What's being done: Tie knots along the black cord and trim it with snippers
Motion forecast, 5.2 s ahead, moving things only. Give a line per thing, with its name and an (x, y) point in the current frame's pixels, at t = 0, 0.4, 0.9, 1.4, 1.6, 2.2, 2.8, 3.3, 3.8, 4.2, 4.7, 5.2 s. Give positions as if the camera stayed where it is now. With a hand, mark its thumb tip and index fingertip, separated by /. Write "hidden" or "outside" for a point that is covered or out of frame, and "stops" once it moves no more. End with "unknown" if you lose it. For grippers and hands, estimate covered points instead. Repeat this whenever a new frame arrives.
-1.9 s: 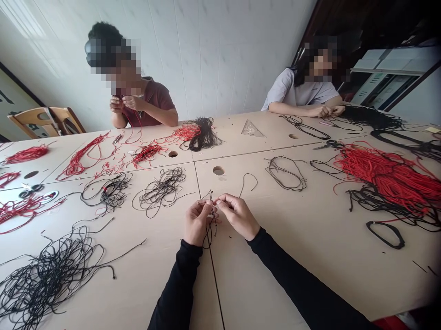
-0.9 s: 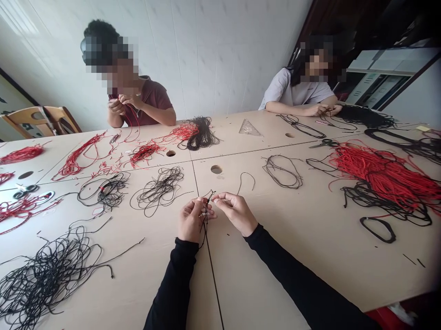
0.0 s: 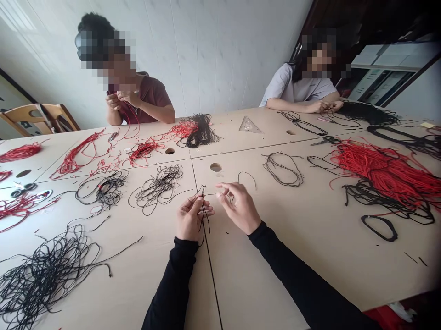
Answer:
left hand: (204, 196)/(203, 197) (203, 197)/(201, 199) (220, 204)/(217, 205) (217, 201)/(214, 208) (211, 198)/(210, 204) (213, 199)/(211, 203) (217, 202)/(214, 206) (213, 200)/(213, 203) (210, 199)/(209, 203) (209, 199)/(205, 206) (207, 199)/(205, 204) (209, 199)/(209, 202)
right hand: (221, 193)/(216, 186) (219, 196)/(219, 200) (220, 197)/(215, 198) (221, 197)/(213, 192) (216, 201)/(217, 202) (217, 199)/(220, 206) (218, 198)/(218, 200) (216, 198)/(215, 201) (214, 196)/(211, 202) (213, 198)/(208, 199) (212, 201)/(211, 207) (213, 200)/(212, 207)

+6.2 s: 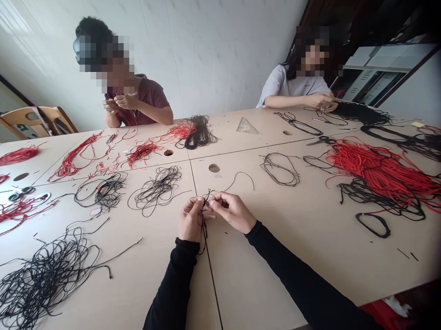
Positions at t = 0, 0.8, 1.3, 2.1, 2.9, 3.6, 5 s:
left hand: (205, 199)/(202, 202) (206, 198)/(209, 198) (204, 198)/(203, 204) (207, 198)/(206, 204) (215, 201)/(214, 207) (206, 198)/(206, 201) (208, 199)/(208, 200)
right hand: (211, 203)/(211, 206) (215, 198)/(217, 203) (214, 199)/(218, 205) (214, 199)/(218, 205) (222, 185)/(222, 189) (211, 201)/(209, 203) (211, 198)/(210, 200)

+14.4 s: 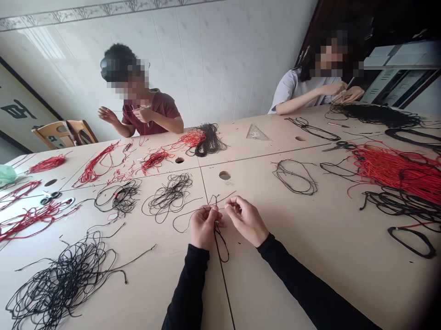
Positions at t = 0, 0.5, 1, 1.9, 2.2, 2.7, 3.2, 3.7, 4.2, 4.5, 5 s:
left hand: (220, 206)/(218, 209) (229, 212)/(227, 221) (215, 204)/(212, 210) (222, 207)/(220, 209) (218, 205)/(216, 209) (219, 206)/(216, 208) (224, 208)/(221, 210) (223, 208)/(211, 208) (226, 208)/(219, 208) (223, 207)/(219, 210) (217, 203)/(213, 207)
right hand: (227, 205)/(226, 208) (223, 209)/(222, 211) (258, 185)/(265, 180) (223, 206)/(222, 210) (222, 213)/(220, 208) (221, 212)/(219, 216) (225, 205)/(224, 205) (222, 207)/(220, 207) (224, 206)/(223, 210) stops

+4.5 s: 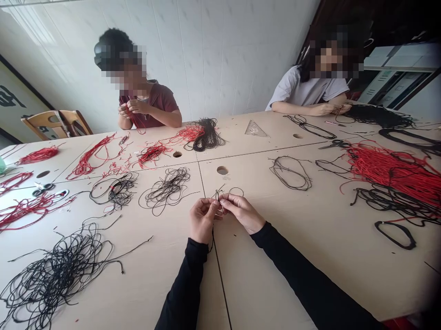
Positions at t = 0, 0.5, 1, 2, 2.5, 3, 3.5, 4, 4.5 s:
black knotted cord: (216, 204) (214, 208) (213, 207) (217, 206) (212, 208) (206, 208) (205, 205) (211, 206) (206, 205)
left hand: (220, 201)/(216, 203) (214, 197)/(210, 201) (212, 196)/(209, 201) (211, 198)/(213, 203) (211, 198)/(211, 203) (206, 197)/(204, 202) (204, 196)/(205, 200) (206, 196)/(210, 199) (207, 197)/(206, 202)
right hand: (220, 200)/(219, 204) (220, 200)/(220, 204) (220, 200)/(221, 205) (221, 197)/(220, 202) (219, 199)/(216, 205) (222, 199)/(219, 201) (225, 193)/(221, 186) (220, 199)/(216, 203) (227, 195)/(225, 200)

